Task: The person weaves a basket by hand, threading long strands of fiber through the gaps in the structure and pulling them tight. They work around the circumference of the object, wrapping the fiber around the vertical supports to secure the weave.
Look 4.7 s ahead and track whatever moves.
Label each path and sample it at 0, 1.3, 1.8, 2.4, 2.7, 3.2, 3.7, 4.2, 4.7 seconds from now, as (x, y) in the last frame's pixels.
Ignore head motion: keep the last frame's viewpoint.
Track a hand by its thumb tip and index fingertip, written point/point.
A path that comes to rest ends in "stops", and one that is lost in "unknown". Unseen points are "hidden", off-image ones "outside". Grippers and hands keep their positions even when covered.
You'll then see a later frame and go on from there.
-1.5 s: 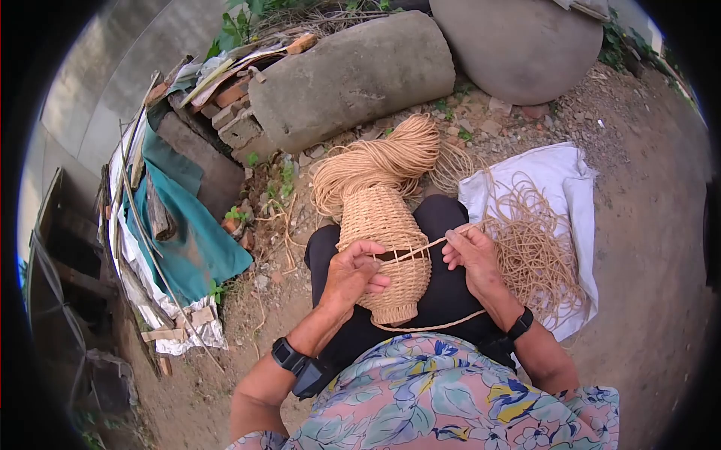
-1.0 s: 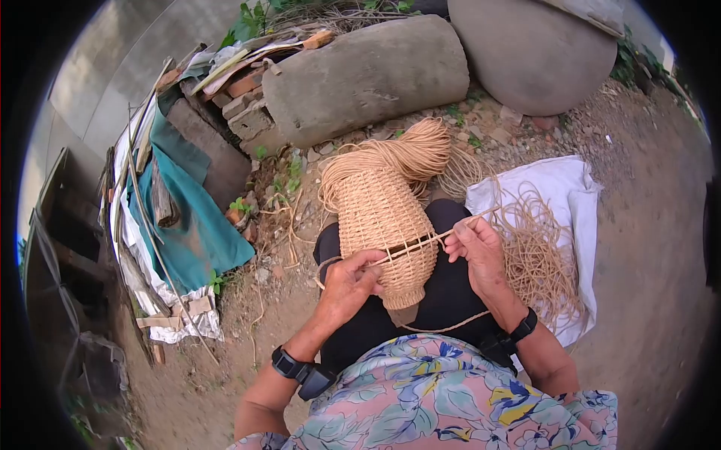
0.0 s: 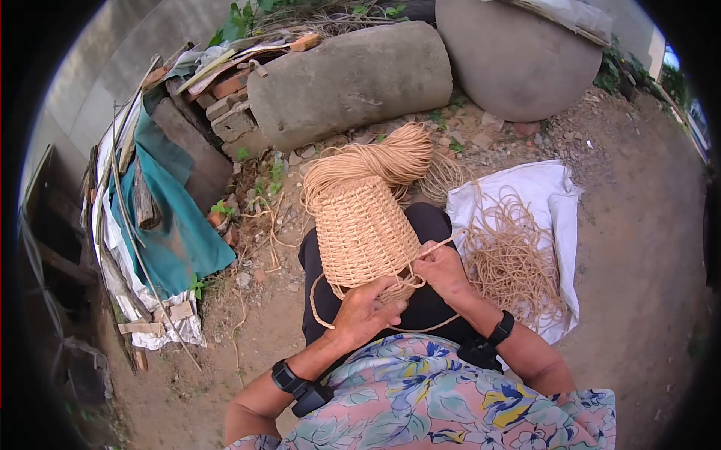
tan weaving strand: (426, 252) (445, 279) (445, 278) (443, 278) (438, 281) (437, 260) (438, 282) (432, 221) (443, 228)
left hand: (402, 305)/(401, 285) (374, 300)/(378, 290) (385, 303)/(386, 289) (349, 277)/(356, 278) (349, 278)/(355, 277) (352, 276)/(355, 277) (353, 278)/(353, 279) (348, 277)/(349, 279) (255, 249)/(267, 263)
right hand: (410, 262)/(416, 261) (431, 249)/(434, 252) (417, 250)/(417, 250) (433, 238)/(442, 237) (431, 241)/(437, 239) (439, 230)/(444, 230) (437, 224)/(434, 206) (446, 220)/(439, 201) (481, 222)/(485, 225)

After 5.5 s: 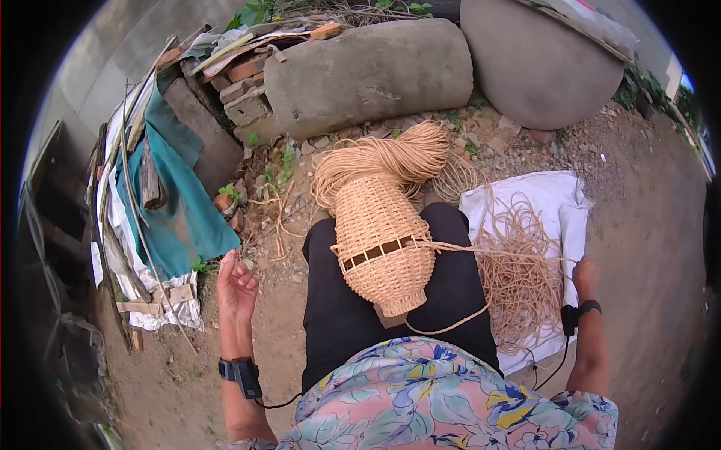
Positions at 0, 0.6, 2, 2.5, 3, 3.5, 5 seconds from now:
tan weaving strand: (484, 251) (441, 237) (415, 259) (440, 245) (455, 236) (449, 246) (417, 264)
left hand: (230, 255)/(233, 252) (403, 259)/(414, 239) (343, 265)/(341, 262) (343, 261)/(340, 257) (365, 272)/(363, 262) (374, 274)/(375, 278) (380, 282)/(384, 276)
right hand: (581, 262)/(582, 263) (465, 230)/(451, 233) (441, 258)/(441, 251) (473, 242)/(471, 240) (533, 204)/(528, 193) (477, 250)/(465, 258) (416, 249)/(421, 246)

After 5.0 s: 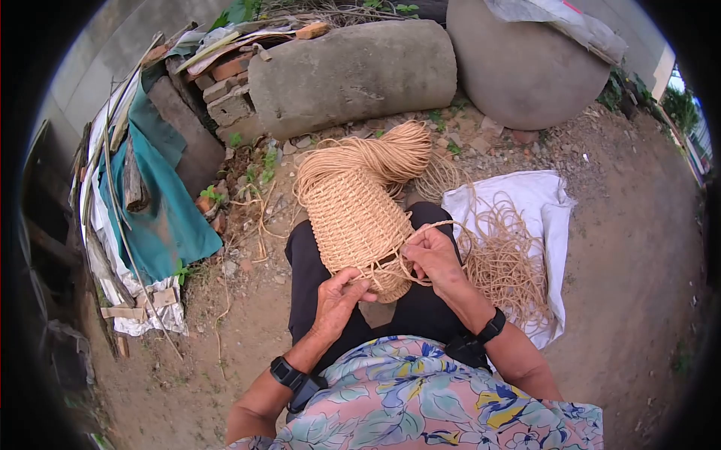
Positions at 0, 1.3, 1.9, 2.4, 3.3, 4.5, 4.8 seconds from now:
woven straw basket: (358, 232) (366, 234) (368, 236) (369, 242) (368, 244) (361, 239) (352, 226)
tan weaving strand: (403, 264) (414, 246) (413, 234) (407, 238) (449, 261) (426, 248) (439, 259)
left hand: (367, 283)/(371, 277) (352, 283)/(359, 285) (347, 284)/(355, 287) (339, 278)/(349, 285) (328, 274)/(340, 278) (343, 276)/(355, 277) (363, 272)/(370, 267)
right hand: (402, 249)/(407, 246) (442, 240)/(439, 235) (418, 240)/(421, 241) (412, 247)/(420, 250) (502, 236)/(505, 234) (471, 237)/(459, 230) (501, 232)/(489, 226)

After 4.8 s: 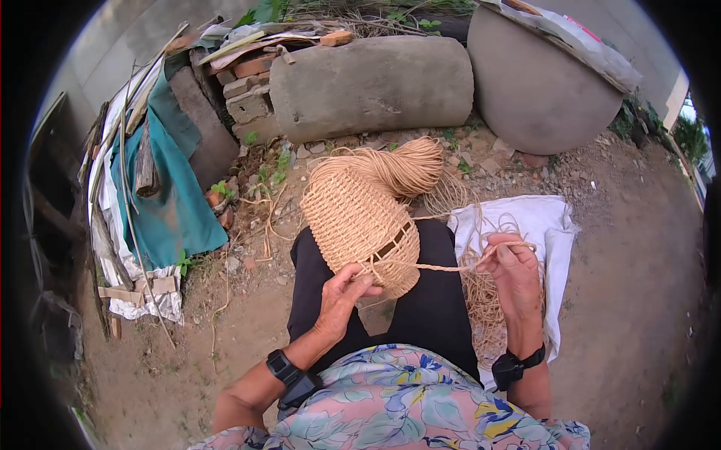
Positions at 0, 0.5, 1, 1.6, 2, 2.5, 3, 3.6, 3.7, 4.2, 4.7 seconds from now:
woven straw basket: (360, 229) (354, 233) (351, 234) (360, 237) (363, 236) (361, 239) (359, 240) (359, 240) (361, 241) (371, 256) (369, 257)
tan weaving strand: (442, 268) (423, 240) (424, 236) (423, 237) (442, 276) (444, 283) (442, 286) (441, 296) (439, 300) (436, 290) (442, 300)
left hand: (367, 275)/(374, 271) (385, 298)/(379, 280) (392, 303)/(379, 279) (377, 304)/(375, 288) (376, 304)/(375, 289) (372, 310)/(372, 297) (372, 311)/(374, 298) (370, 308)/(375, 303) (364, 303)/(371, 303) (333, 274)/(346, 280) (348, 292)/(356, 299)
right hand: (503, 246)/(492, 240) (401, 256)/(403, 251) (401, 245)/(410, 240) (432, 236)/(433, 233) (434, 258)/(425, 247) (439, 228)/(438, 227) (418, 237)/(419, 235) (410, 245)/(406, 236) (409, 247)/(406, 239) (415, 252)/(415, 258) (411, 259)/(422, 260)

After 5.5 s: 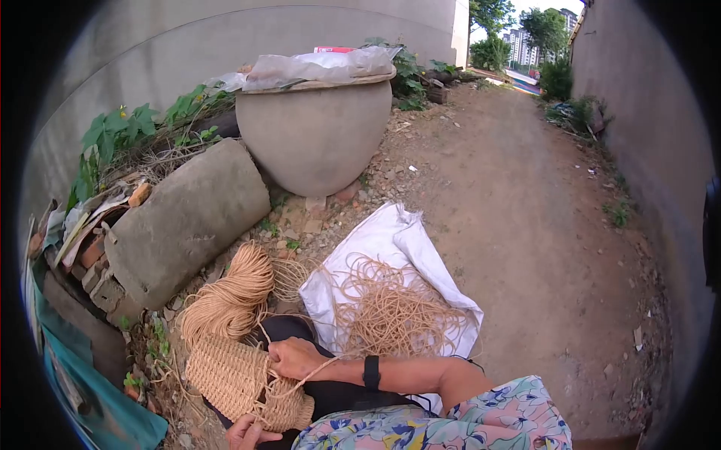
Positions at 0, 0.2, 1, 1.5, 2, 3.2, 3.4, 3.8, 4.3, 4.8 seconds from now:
tan weaving strand: (310, 375) (292, 361) (276, 340) (207, 393) (301, 344) (278, 360) (278, 360) (296, 362) (279, 333) (260, 346)
left hand: (261, 424)/(258, 410) (234, 408)/(246, 406) (233, 406)/(242, 408) (233, 406)/(243, 407) (234, 405)/(242, 405) (244, 399)/(239, 390) (241, 391)/(237, 382) (262, 375)/(257, 368) (259, 378)/(255, 364) (241, 393)/(231, 367)
right hand: (273, 365)/(279, 360) (269, 371)/(280, 370) (292, 357)/(298, 353) (290, 359)/(287, 355) (355, 309)/(353, 303) (290, 354)/(295, 352) (291, 355)/(297, 352) (296, 363)/(301, 373) (269, 338)/(267, 355) (250, 356)/(251, 372)

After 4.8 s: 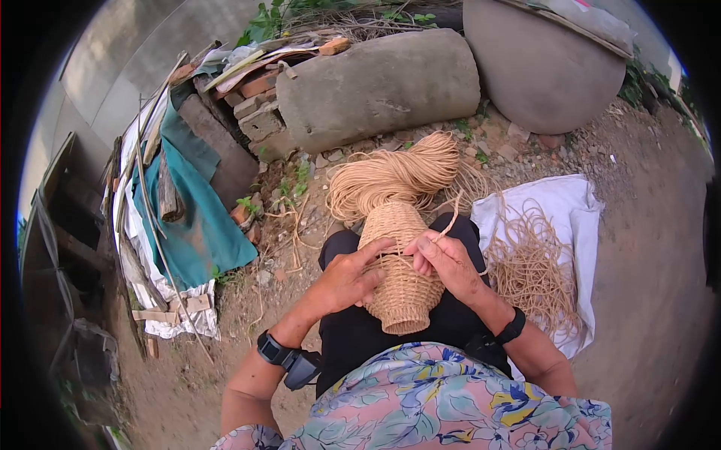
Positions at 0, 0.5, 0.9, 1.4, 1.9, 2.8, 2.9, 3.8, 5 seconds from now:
woven straw basket: (399, 264) (401, 262) (393, 240) (386, 239) (386, 240) (395, 247) (396, 247) (394, 250) (387, 245)
tan weaving strand: (442, 234) (440, 239) (450, 260) (443, 245) (440, 238) (419, 268) (444, 251) (392, 267) (451, 245)
left hand: (384, 271)/(390, 238) (362, 252)/(365, 239) (380, 288)/(378, 267) (383, 298)/(384, 277) (392, 313)/(396, 289) (359, 296)/(373, 279) (359, 296)/(373, 280) (325, 269)/(343, 265) (334, 276)/(348, 269)
right hand: (424, 239)/(409, 255) (480, 222)/(470, 221) (467, 241)/(464, 239) (425, 260)/(432, 259) (432, 255)/(439, 251) (459, 267)/(454, 261) (474, 247)/(474, 247) (428, 255)/(434, 260) (451, 265)/(457, 282)

